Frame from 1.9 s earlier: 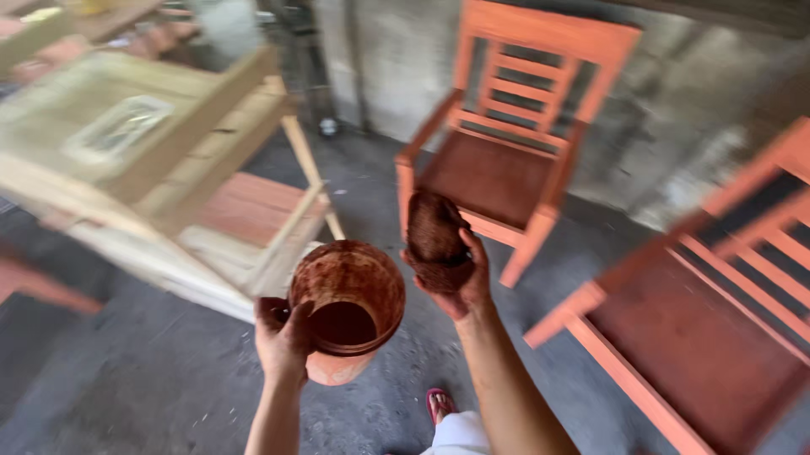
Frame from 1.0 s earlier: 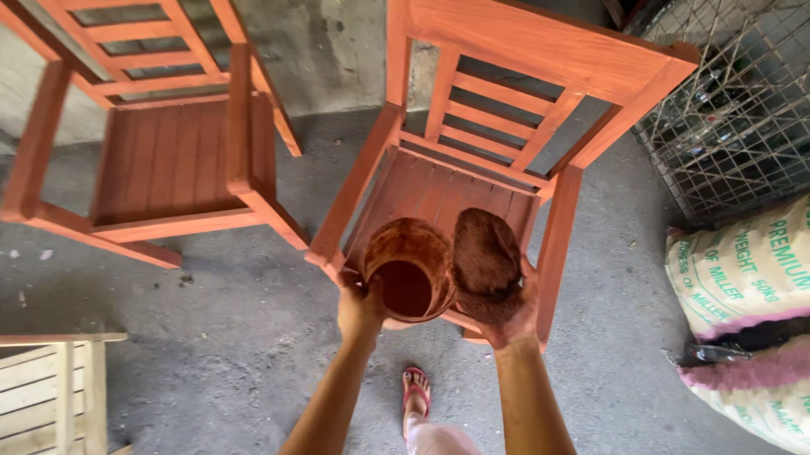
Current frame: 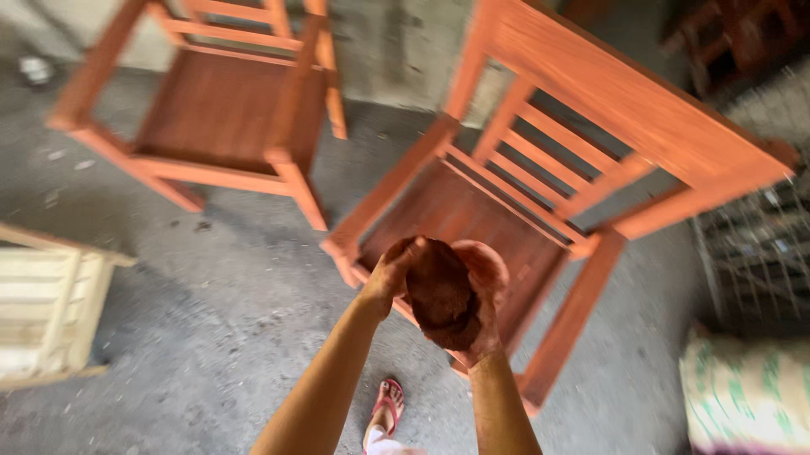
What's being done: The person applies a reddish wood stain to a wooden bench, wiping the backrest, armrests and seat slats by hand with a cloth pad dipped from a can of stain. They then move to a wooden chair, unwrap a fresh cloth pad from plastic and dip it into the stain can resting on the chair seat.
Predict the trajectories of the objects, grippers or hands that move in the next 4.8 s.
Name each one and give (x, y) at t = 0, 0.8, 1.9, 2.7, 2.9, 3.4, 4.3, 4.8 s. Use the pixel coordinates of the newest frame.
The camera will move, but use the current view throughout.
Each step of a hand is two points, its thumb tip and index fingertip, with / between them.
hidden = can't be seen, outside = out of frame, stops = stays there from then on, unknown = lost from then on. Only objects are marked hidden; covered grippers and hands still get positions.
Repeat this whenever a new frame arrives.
stain-soaked brown cloth pad: (442, 292) outside hidden hidden hidden hidden hidden hidden
left hand: (417, 246)/(421, 243) outside unknown
right hand: (475, 276)/(437, 269) outside unknown

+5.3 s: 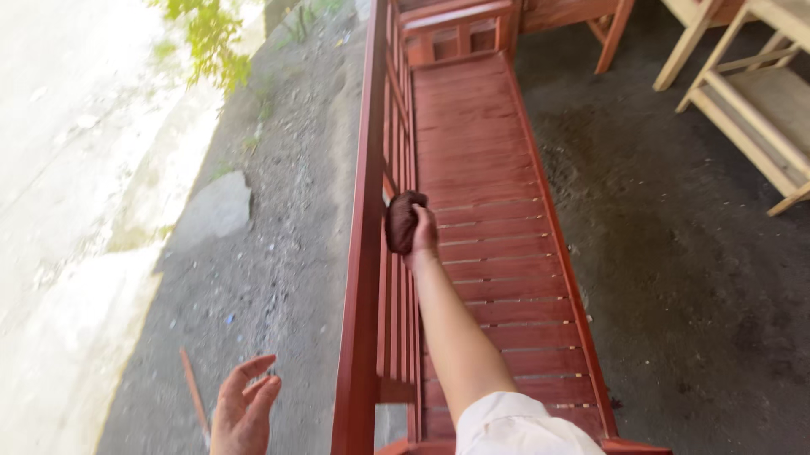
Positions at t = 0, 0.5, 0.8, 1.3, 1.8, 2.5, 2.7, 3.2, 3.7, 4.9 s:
stain-soaked brown cloth pad: (404, 222) (420, 361) (392, 377) (413, 390) (401, 390) (412, 393) (419, 401) (436, 386) (494, 391) (609, 218)
left hand: (274, 377)/(270, 357) (330, 445)/(331, 417) outside outside outside/(413, 439) (414, 450)/(414, 438) outside/(415, 443) outside/(419, 449) (480, 445)/(460, 426) (564, 220)/(547, 204)
right hand: (417, 201)/(409, 198) (417, 349)/(417, 329) (391, 373)/(399, 348) (410, 374)/(410, 367) (397, 385)/(398, 371) (411, 375)/(423, 368) (421, 376)/(431, 373) (438, 369)/(449, 371) (507, 366)/(481, 373) (644, 205)/(589, 193)

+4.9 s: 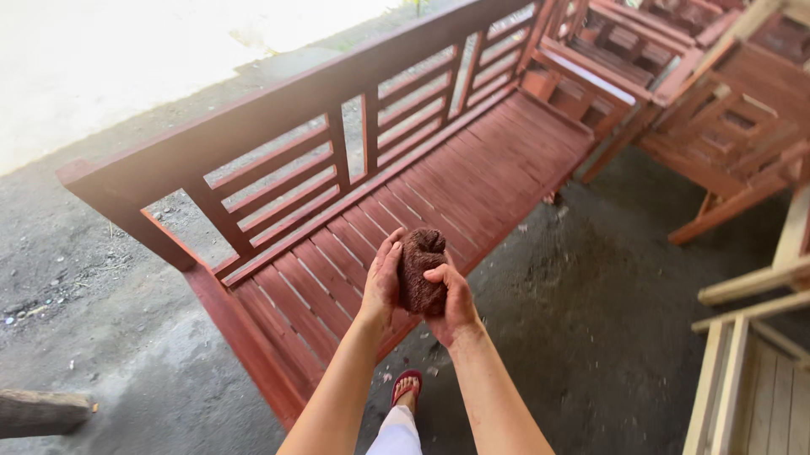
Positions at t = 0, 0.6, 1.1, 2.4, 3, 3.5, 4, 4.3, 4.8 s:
stain-soaked brown cloth pad: (421, 270) (393, 162) (332, 135) (328, 212) (336, 154) (254, 177) (205, 211) (296, 157) (327, 169)
left hand: (396, 243)/(405, 228) (365, 156)/(368, 150) (310, 214)/(295, 218) (339, 255)/(326, 256) (340, 225)/(326, 225) (300, 259)/(282, 255) (277, 264)/(262, 261) (304, 239)/(290, 234) (317, 229)/(306, 226)
right hand: (432, 273)/(423, 239) (393, 147)/(383, 141) (345, 150)/(324, 140) (335, 215)/(324, 216) (341, 164)/(332, 159) (261, 186)/(248, 185) (214, 211)/(195, 214) (304, 176)/(287, 161) (333, 177)/(323, 174)

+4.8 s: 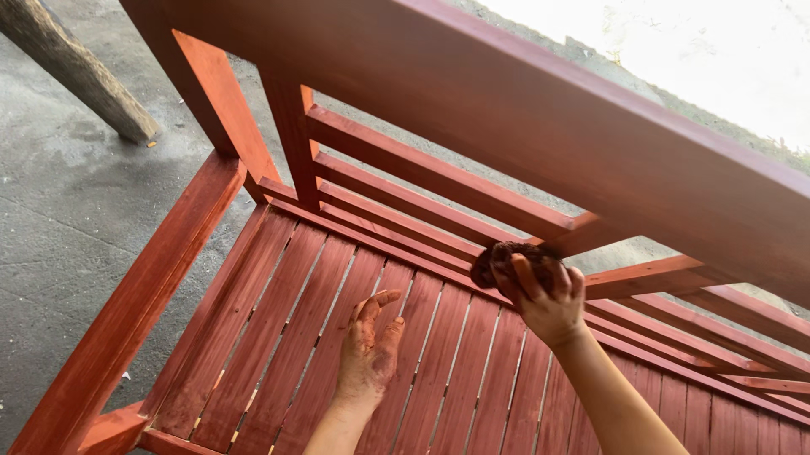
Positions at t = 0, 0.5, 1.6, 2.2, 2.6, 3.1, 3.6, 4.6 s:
stain-soaked brown cloth pad: (510, 265) (342, 196) (494, 284) (347, 219) (350, 214) (510, 281) (339, 247) (342, 227)
left hand: (399, 321)/(397, 296) (305, 319)/(307, 290) (396, 349)/(395, 322) (301, 338)/(302, 313) (321, 344)/(318, 316) (387, 356)/(385, 326) (305, 318)/(299, 291) (300, 323)/(296, 292)
right hand: (503, 281)/(498, 265) (337, 213)/(322, 199) (490, 300)/(483, 289) (329, 231)/(326, 222) (346, 230)/(330, 223) (504, 307)/(488, 294) (339, 272)/(305, 266) (355, 256)/(356, 257)

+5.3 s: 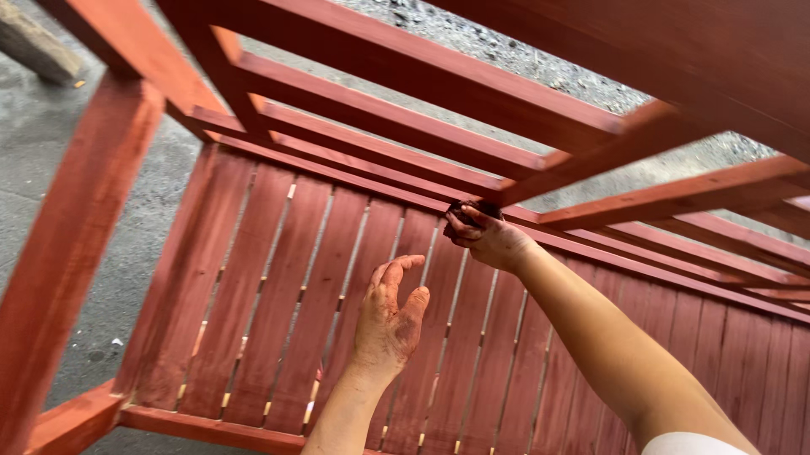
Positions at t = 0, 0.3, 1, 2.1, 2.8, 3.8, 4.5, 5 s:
stain-soaked brown cloth pad: (472, 216) (534, 241) (706, 339) (639, 300) (766, 360) (787, 352) (798, 357) outside
left hand: (422, 292)/(419, 260) (496, 313)/(491, 280) (610, 368)/(599, 341) (603, 376)/(601, 348) (754, 425)/(746, 398) (787, 426)/(777, 399) outside outside
right hand: (474, 241)/(452, 226) (535, 256)/(511, 245) (708, 365)/(705, 340) (656, 298)/(652, 287) (779, 363)/(766, 349) (808, 349)/(806, 340) outside/(809, 355) outside

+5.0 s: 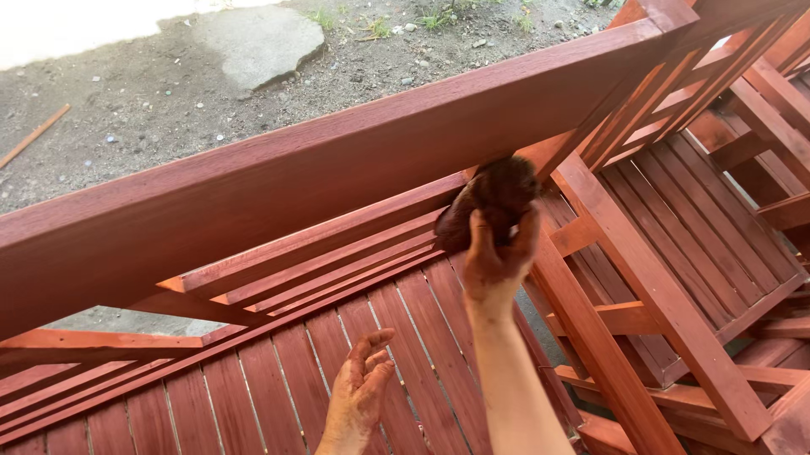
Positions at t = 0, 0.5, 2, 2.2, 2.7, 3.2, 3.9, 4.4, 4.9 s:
stain-soaked brown cloth pad: (489, 203) (493, 201) (466, 214) (348, 251) (320, 308) (437, 220) (419, 273) (384, 259) (263, 325)
left hand: (387, 364)/(390, 336) (397, 355)/(398, 331) (333, 380)/(338, 351) (289, 393)/(294, 367) (257, 393)/(261, 367) (297, 372)/(304, 351) (255, 389)/(257, 366) (261, 408)/(270, 378) (221, 418)/(226, 393)
right hand: (479, 209)/(503, 185) (474, 225)/(493, 202) (453, 221)/(492, 182) (338, 274)/(366, 230) (358, 312)/(362, 283) (425, 243)/(462, 212) (411, 277)/(446, 256) (367, 284)/(401, 262) (258, 340)/(265, 325)

